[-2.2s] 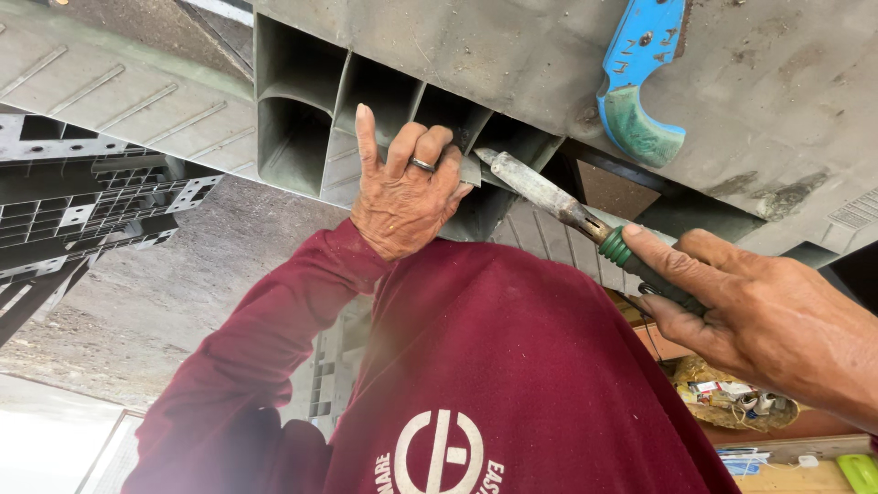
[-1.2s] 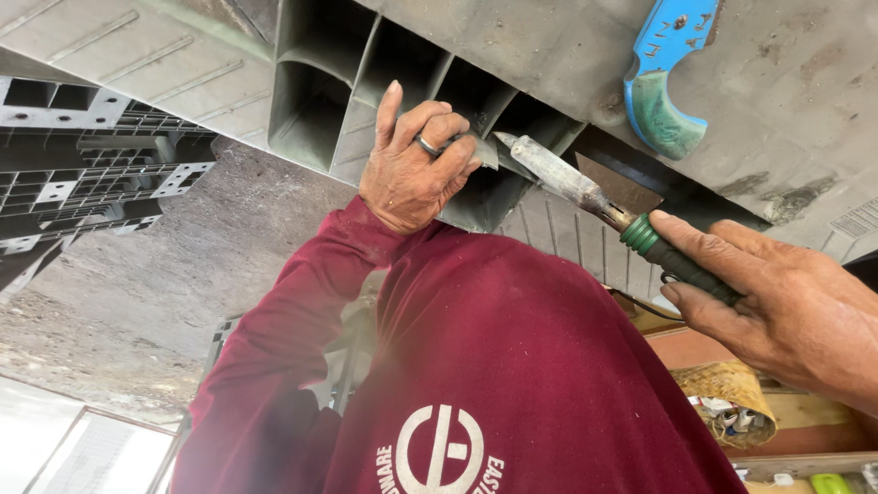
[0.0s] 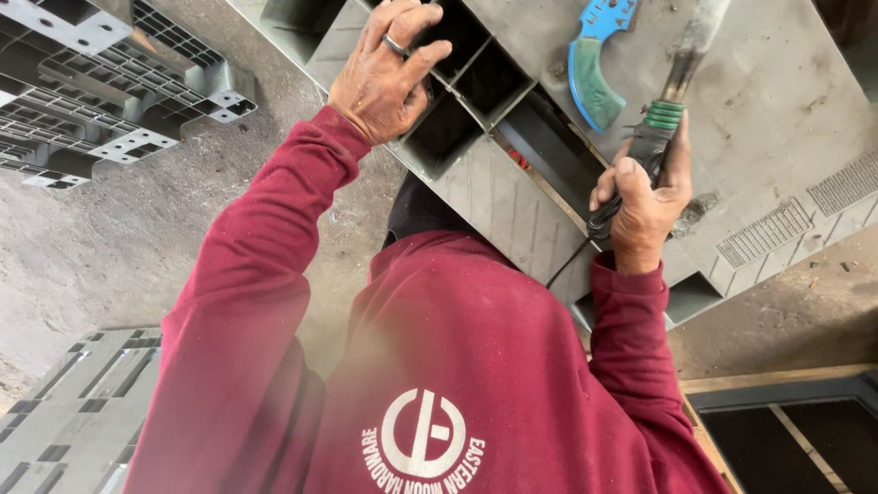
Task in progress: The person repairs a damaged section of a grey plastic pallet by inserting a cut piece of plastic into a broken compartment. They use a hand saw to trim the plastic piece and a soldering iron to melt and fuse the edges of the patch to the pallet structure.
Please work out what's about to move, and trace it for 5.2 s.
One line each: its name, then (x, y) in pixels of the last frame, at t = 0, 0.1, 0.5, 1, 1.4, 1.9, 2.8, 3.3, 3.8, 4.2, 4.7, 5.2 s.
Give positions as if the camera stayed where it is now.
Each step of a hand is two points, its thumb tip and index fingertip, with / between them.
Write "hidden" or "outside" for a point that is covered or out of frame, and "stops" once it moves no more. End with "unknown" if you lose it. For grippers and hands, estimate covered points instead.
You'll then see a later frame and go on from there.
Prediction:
soldering iron with green and black handle: (672, 96) (664, 103) (658, 111) (651, 107) (650, 105) (644, 105) (633, 141) (611, 250) outside outside outside outside
left hand: (412, 82)/(440, 52) (412, 81)/(443, 49) (415, 79)/(440, 42) (411, 73)/(432, 40) (412, 74)/(424, 50) (410, 71)/(426, 47) (411, 68)/(424, 35) (401, 48)/(413, 13) (717, 279)/(733, 276) outside outside outside
right hand: (624, 162)/(677, 108) (623, 165)/(671, 112) (617, 166)/(664, 111) (615, 165)/(658, 108) (614, 164)/(657, 108) (611, 163)/(654, 107) (603, 197)/(644, 139) (577, 294)/(621, 242) (798, 336)/outside outside outside outside

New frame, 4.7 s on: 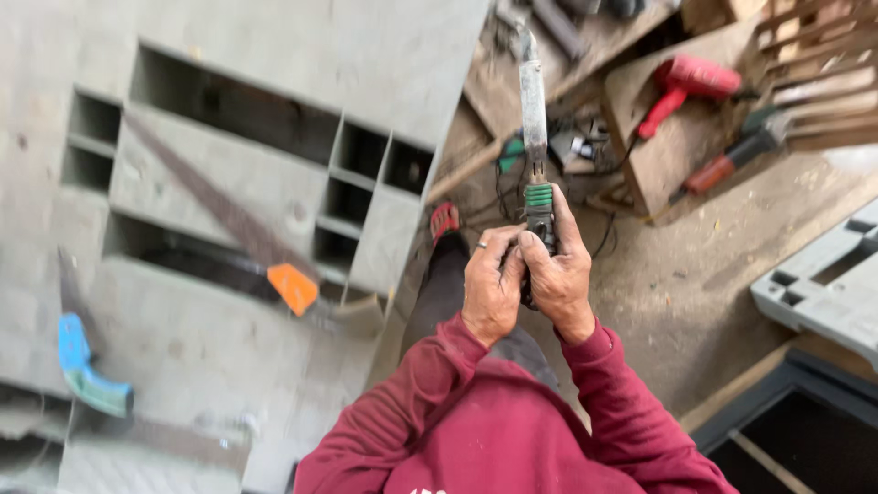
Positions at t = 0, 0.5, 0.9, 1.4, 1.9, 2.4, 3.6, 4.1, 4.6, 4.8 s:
soldering iron with green and black handle: (538, 172) outside outside outside hidden hidden hidden hidden hidden hidden
small hand saw with blue handle: (74, 343) (74, 343) (74, 343) (74, 343) (74, 343) (74, 343) (65, 340) (60, 340) (85, 413) (66, 448)
left hand: (522, 245)/(525, 224) outside outside outside (318, 383)/(301, 381) (259, 459)/(241, 457) outside unknown
right hand: (528, 235)/(554, 189) outside outside outside (344, 361)/(299, 365) (271, 437)/(238, 442) (76, 401)/(32, 386) (76, 408)/(26, 387) (83, 464)/(39, 439) (91, 486)/(24, 481)

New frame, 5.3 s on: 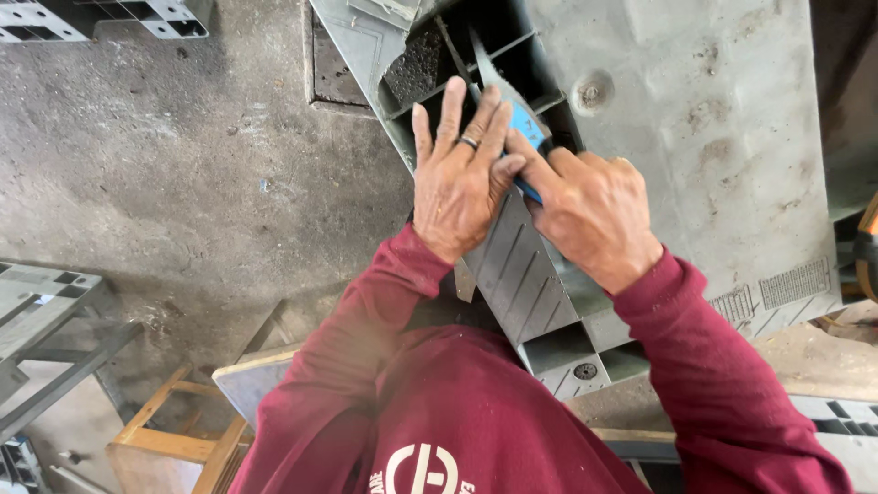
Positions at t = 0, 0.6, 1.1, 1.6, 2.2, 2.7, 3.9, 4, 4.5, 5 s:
small hand saw with blue handle: (523, 123) (544, 128) (540, 123) (558, 164) (542, 175) (540, 146) (568, 151) (566, 153) (541, 106) (567, 143)
left hand: (523, 166)/(505, 109) (542, 221)/(510, 99) (542, 226)/(516, 96) (538, 210)/(500, 124) (459, 86)/(472, 63) (467, 76)/(468, 73) (463, 77)/(475, 62) (461, 80)/(474, 66) (463, 80)/(472, 59) (462, 78)/(479, 61)
right hand: (544, 192)/(515, 144) (535, 212)/(525, 128) (558, 189)/(532, 128) (573, 222)/(548, 175) (529, 222)/(535, 171) (526, 186)/(531, 146) (549, 197)/(552, 155) (545, 199)/(545, 160) (533, 160)/(523, 123) (552, 170)/(541, 134)

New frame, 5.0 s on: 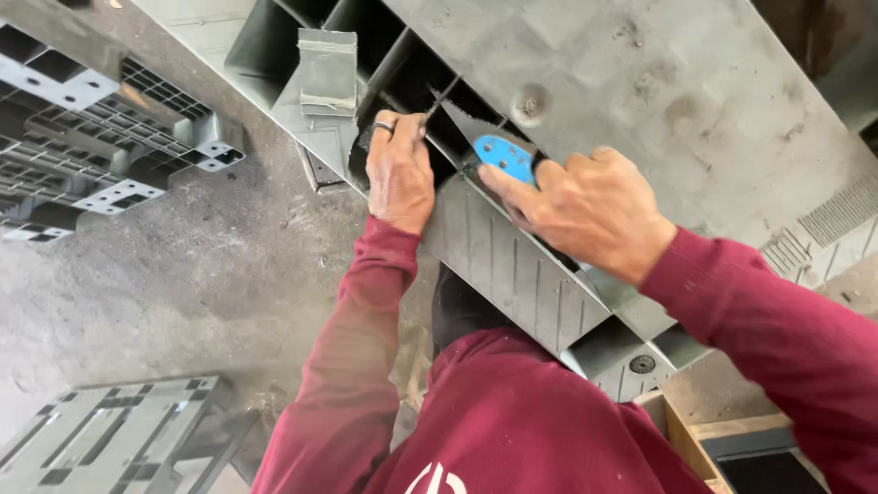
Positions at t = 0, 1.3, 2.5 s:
small hand saw with blue handle: (505, 158) (480, 132) (508, 150)
right hand: (508, 182)/(484, 156) (492, 181)/(471, 142) (503, 179)/(480, 143)

